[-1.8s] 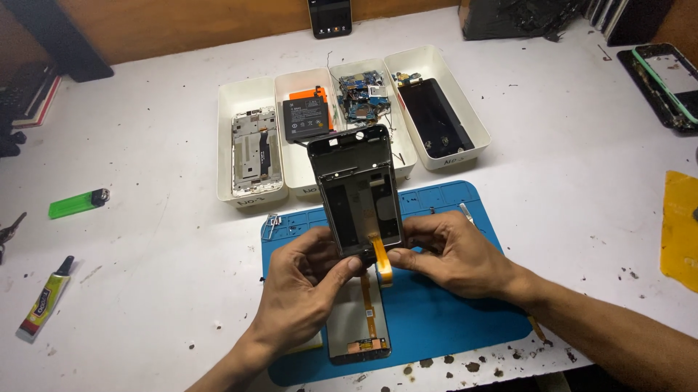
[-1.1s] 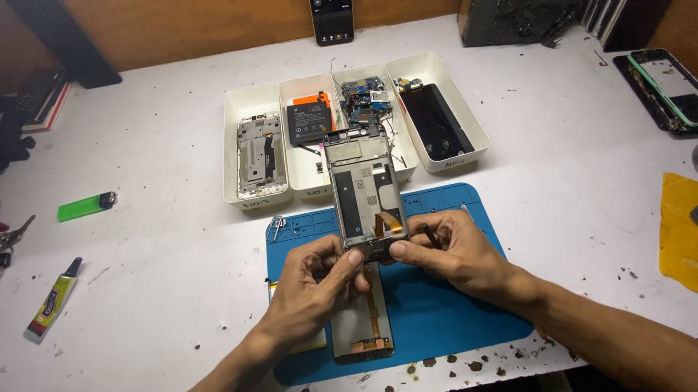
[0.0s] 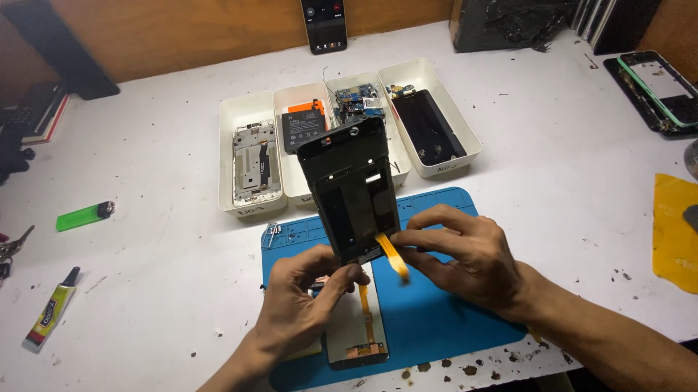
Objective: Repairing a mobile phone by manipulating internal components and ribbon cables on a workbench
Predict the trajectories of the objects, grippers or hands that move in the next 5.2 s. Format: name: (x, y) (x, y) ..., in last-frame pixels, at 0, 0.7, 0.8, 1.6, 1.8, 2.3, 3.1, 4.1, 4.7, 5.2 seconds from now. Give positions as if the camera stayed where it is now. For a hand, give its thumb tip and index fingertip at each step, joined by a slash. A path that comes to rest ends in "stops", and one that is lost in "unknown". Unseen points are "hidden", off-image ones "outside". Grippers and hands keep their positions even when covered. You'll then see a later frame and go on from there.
phone mid-frame with orange ribbon cable: (351, 194) (358, 197) (360, 197) (362, 212) (361, 221) stops
small black speaker module: (369, 256) (371, 263) (371, 263) (387, 266) (389, 273) (406, 295) (418, 294) stops
thin metal pry tool: (494, 272) (494, 272) (494, 272) (494, 272) (494, 272) (494, 272) (494, 272) (496, 272) (496, 238) (444, 248)
left hand: (355, 268)/(359, 275) (359, 278)/(364, 275) (360, 281)/(362, 284) (356, 274)/(349, 293) (351, 284)/(336, 300) (361, 294)/(346, 288) (394, 320)/(406, 302) (397, 316)/(398, 301) (397, 312)/(395, 301) (397, 309)/(398, 302)
right hand: (397, 251)/(396, 236) (404, 253)/(403, 240) (403, 255)/(400, 241) (408, 269)/(408, 263) (412, 276)/(411, 271) (432, 299)/(432, 299) (454, 268)/(440, 248) (487, 266)/(493, 271) (493, 249)/(492, 260) (424, 275)/(426, 264)

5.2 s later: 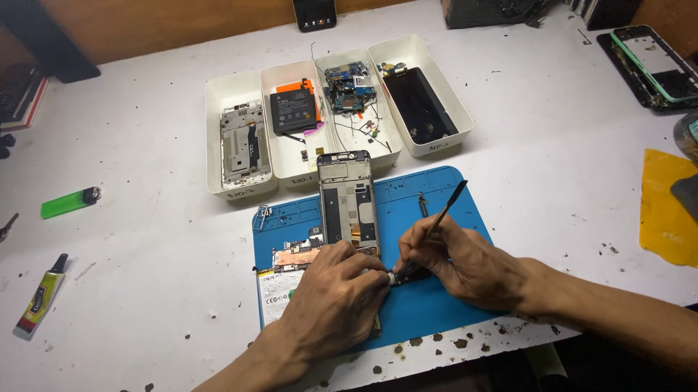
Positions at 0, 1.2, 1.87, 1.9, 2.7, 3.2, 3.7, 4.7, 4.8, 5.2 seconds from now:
thin metal pry tool: (434, 225) (450, 243) (440, 247) (436, 250) (438, 253) (434, 252) (437, 252) (440, 252) (439, 257) (446, 254)
right hand: (414, 253)/(416, 241) (424, 268)/(423, 259) (421, 270)/(417, 261) (421, 271)/(417, 261) (422, 273)/(419, 265) (416, 273)/(411, 268) (419, 272)/(416, 267) (418, 274)/(419, 270) (421, 275)/(420, 268) (424, 275)/(422, 270)

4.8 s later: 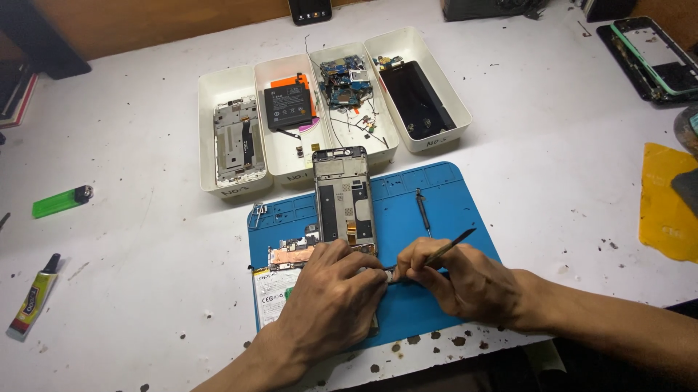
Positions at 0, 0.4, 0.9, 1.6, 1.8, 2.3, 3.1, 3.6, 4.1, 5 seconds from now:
thin metal pry tool: (436, 254) (442, 251) (437, 251) (430, 263) (449, 257) (433, 258) (430, 260) (455, 257) (442, 253) (456, 256)

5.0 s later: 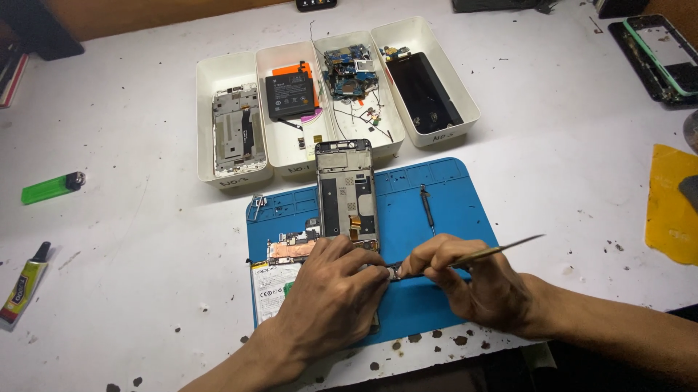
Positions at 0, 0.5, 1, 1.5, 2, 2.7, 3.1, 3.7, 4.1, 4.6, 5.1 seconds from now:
phone mid-frame with orange ribbon cable: (347, 195) (347, 195) (347, 195) (347, 195) (347, 195) (347, 196) (349, 193) (339, 175) (336, 179) (337, 183) (343, 184)
small black speaker module: (406, 270) (405, 271) (402, 273) (408, 272) (401, 276) (403, 192) (389, 235) (382, 252) (375, 250) (375, 247) (371, 254)
thin metal pry tool: (470, 257) (446, 258) (441, 271) (493, 217) (488, 231) stops
left hand: (388, 285)/(388, 276) (389, 287)/(387, 278) (387, 283)/(387, 277) (382, 291)/(388, 271) (387, 280)/(386, 267) (329, 224)/(315, 187) (328, 217)/(313, 177) (325, 206)/(330, 189) (327, 213)/(332, 197) (327, 215)/(334, 193) (333, 220)/(339, 194)
right hand: (431, 272)/(427, 270) (426, 275)/(421, 269) (422, 274)/(418, 273) (497, 244)/(495, 213) (404, 288)/(401, 269) (410, 202)/(401, 189) (400, 229)/(395, 213) (403, 250)/(391, 233) (401, 259)/(391, 232) (399, 251)/(392, 226) (394, 256)/(390, 233)

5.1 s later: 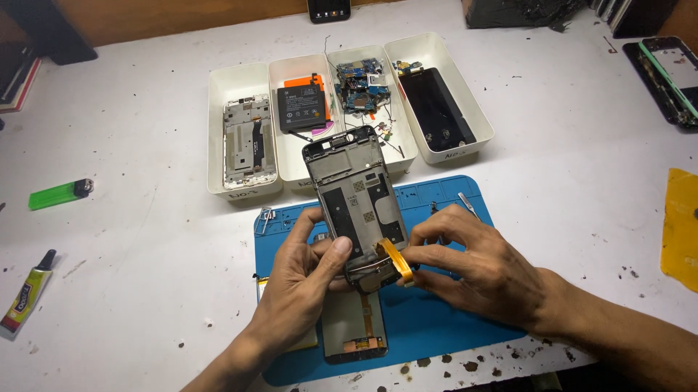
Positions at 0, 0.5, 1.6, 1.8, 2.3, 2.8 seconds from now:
left hand: (346, 243)/(351, 214) (349, 246)/(353, 215) (373, 276)/(359, 221) (372, 276)/(359, 222) (375, 277)/(360, 224) (353, 265)/(356, 222)

